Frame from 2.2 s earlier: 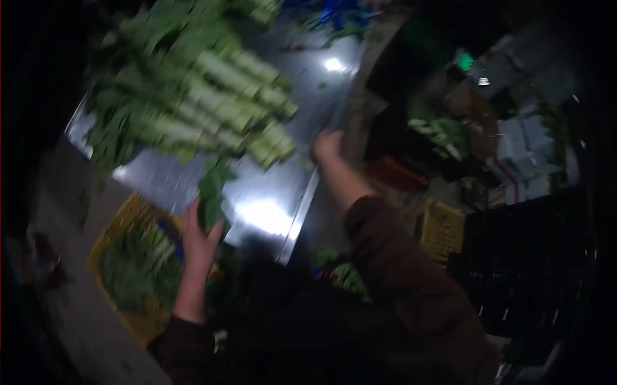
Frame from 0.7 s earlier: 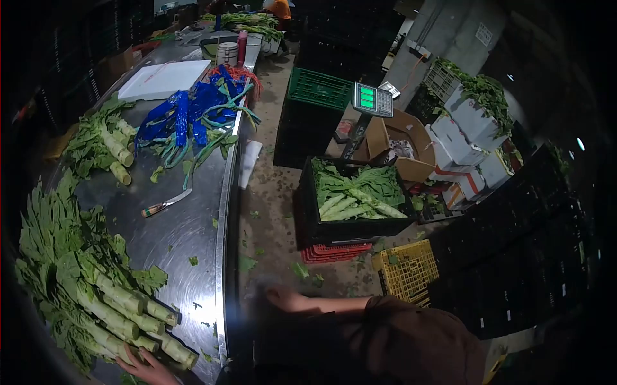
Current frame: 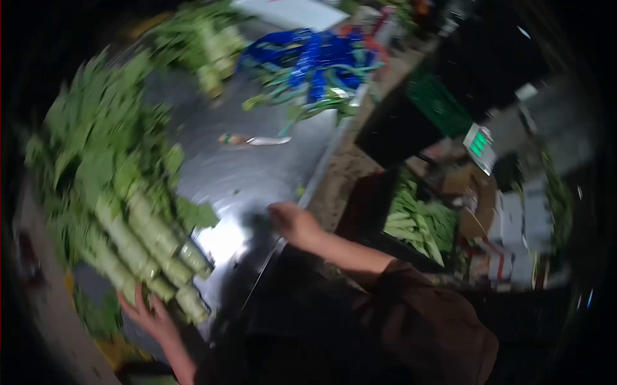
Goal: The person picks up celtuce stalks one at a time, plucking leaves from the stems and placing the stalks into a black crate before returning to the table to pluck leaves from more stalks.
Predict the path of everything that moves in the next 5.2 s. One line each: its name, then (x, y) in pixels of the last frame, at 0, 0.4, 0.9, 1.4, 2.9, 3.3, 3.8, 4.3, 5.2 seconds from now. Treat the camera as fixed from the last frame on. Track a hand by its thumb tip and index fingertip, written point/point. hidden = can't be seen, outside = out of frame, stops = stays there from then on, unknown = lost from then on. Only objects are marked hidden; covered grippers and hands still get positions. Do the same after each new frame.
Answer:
thick leafy celtuce stalk: (137, 204) (137, 204) (123, 187) (124, 170) (161, 159) (138, 211) (85, 285) (87, 254) (93, 241)
bunch of celtuce leaves: hidden hidden hidden hidden hidden hidden (109, 217) (97, 223) (93, 184)
left hand: (148, 294)/(135, 282) (171, 283)/(144, 277) (167, 238)/(131, 223) (149, 211)/(158, 205) (224, 233)/(190, 230) (213, 259)/(187, 263) (193, 355)/(177, 320) (184, 368)/(185, 336) (193, 335)/(172, 315)
right hand: (274, 218)/(272, 209) (279, 210)/(274, 205) (272, 213)/(267, 207) (252, 155)/(248, 144) (171, 124)/(147, 138) (136, 166)/(120, 184) (108, 226)/(115, 246) (83, 219)/(81, 273) (87, 235)/(82, 258)

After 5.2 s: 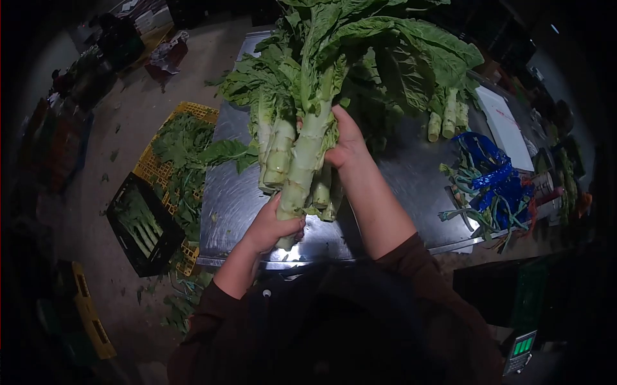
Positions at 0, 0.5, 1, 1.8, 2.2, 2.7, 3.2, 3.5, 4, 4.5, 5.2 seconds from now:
thick leafy celtuce stalk: (319, 108) (283, 97) (126, 210) (165, 210) (263, 166) (235, 202) (192, 310) (195, 361) outside (178, 384) (173, 378)
bunch of celtuce leaves: (371, 91) (332, 102) (258, 121) (366, 87) (409, 142) (258, 163) (160, 289) (157, 337) (183, 370) hidden hidden
left hand: (304, 222)/(303, 198) (303, 199)/(294, 181) (169, 252)/(160, 243) (196, 267)/(187, 258) (252, 233)/(244, 218) (244, 278)/(225, 266) (238, 331)/(225, 334) (240, 362)/(240, 364) outside (226, 384)/(224, 382) (226, 377)/(223, 380)
right hand: (328, 101)/(303, 102) (317, 107)/(306, 113) (268, 131)/(264, 142) (377, 108)/(375, 106) (411, 162)/(404, 162) (243, 185)/(251, 167) (180, 305)/(174, 293) (177, 344)/(169, 335) (185, 383)/(190, 376) (179, 369)/(191, 374) (161, 373)/(170, 383)

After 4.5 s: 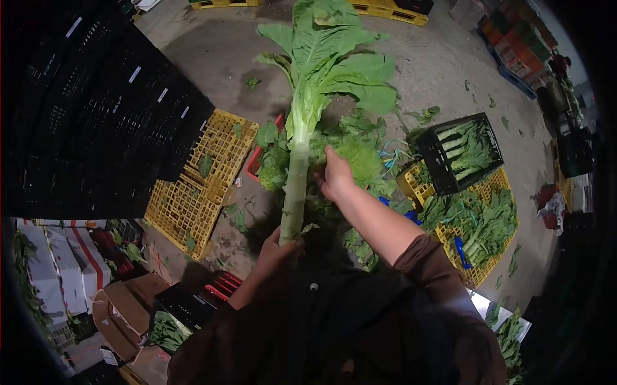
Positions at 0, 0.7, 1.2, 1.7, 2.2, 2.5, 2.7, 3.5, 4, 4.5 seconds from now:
thick leafy celtuce stalk: (303, 130) (326, 136) (324, 136) (347, 147) (330, 155) (340, 176) (347, 185) (328, 154) (378, 172) (376, 168)
left hand: (300, 244)/(295, 224) (308, 240)/(297, 217) (302, 248)/(304, 233) (295, 258)/(302, 239) (270, 235)/(264, 215) (270, 245)/(263, 223) (271, 247)/(263, 226) (285, 238)/(275, 216) (317, 264)/(317, 238) (313, 255)/(313, 236)
right hand: (329, 143)/(313, 155) (345, 126)/(317, 126) (342, 123)/(317, 129) (327, 141)/(319, 148) (410, 144)/(416, 140) (391, 147)/(426, 132) (397, 155)/(420, 145) (351, 171)/(355, 160) (367, 180)/(361, 171) (484, 164)/(505, 160)

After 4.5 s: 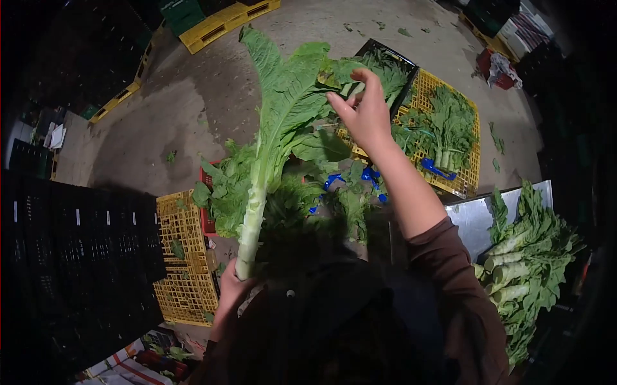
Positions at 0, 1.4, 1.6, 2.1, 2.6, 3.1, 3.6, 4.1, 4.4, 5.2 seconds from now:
thick leafy celtuce stalk: (263, 173) (339, 177) (320, 172) (340, 173) (341, 177) (319, 183) (346, 198) (321, 196) (321, 192) (434, 264)
left hand: (259, 277)/(250, 261) (286, 273)/(281, 253) (288, 268)/(281, 247) (290, 267)/(283, 244) (286, 268)/(279, 245) (284, 278)/(278, 258) (276, 276)/(273, 258) (258, 264)/(256, 247) (248, 242)/(244, 226) (378, 235)/(394, 231)
right hand: (333, 99)/(357, 76) (391, 172)/(380, 153) (397, 170)/(384, 150) (399, 160)/(396, 149) (400, 124)/(413, 110) (495, 114)/(494, 109) (453, 125)/(457, 114) (467, 141)/(471, 131) (523, 182)/(521, 176) (497, 363)/(502, 358)

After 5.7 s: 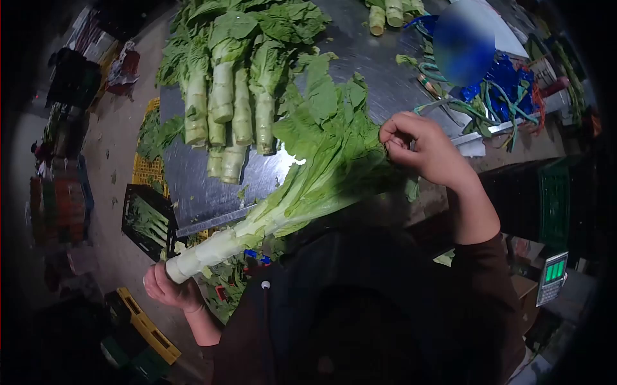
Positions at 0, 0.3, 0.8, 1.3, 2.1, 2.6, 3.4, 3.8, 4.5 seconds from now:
thick leafy celtuce stalk: (270, 219) (326, 171) (325, 171) (412, 172) (501, 309) (465, 291) (464, 280) (461, 280) (443, 293)
left hand: (172, 262)/(160, 261) (168, 195)/(156, 193) (206, 126)/(202, 118) (314, 111)/(326, 100) (461, 234)/(476, 217) (418, 156)/(429, 133) (420, 156)/(432, 135) (418, 154)/(429, 133) (418, 152)/(427, 130)
right hand: (392, 149)/(388, 138) (431, 159)/(431, 154) (465, 211)/(466, 204) (452, 257)/(452, 254) (479, 300)/(478, 299) (452, 309)/(457, 304) (449, 283)/(461, 280) (446, 254)/(453, 254) (435, 305)/(434, 305)

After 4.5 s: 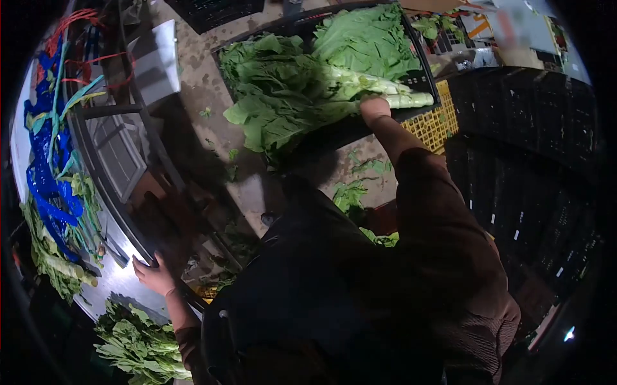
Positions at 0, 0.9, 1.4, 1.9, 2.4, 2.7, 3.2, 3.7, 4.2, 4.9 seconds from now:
thick leafy celtuce stalk: (342, 109) (320, 133) hidden hidden hidden hidden hidden hidden hidden hidden
broad-leafed celtuce stalk: (172, 365) (172, 365) (172, 365) (172, 365) (164, 367) (163, 381) (155, 377) (156, 361) (154, 362) (153, 355)
left hand: (154, 254)/(132, 256) (157, 257)/(132, 259) (183, 352)/(172, 356) (205, 372)/(208, 378) (208, 370)/(209, 379) (208, 370)/(208, 378) (180, 367)/(173, 362) (182, 358)/(178, 355) stops
right hand: (366, 107)/(367, 104) (242, 216)/(229, 199) (178, 333)/(166, 321) (189, 369)/(179, 356) (180, 368)/(176, 359) (170, 378)/(174, 374) (167, 383)/(151, 372) (136, 360)/(141, 356) (138, 361)/(147, 367) (138, 354)/(144, 361)

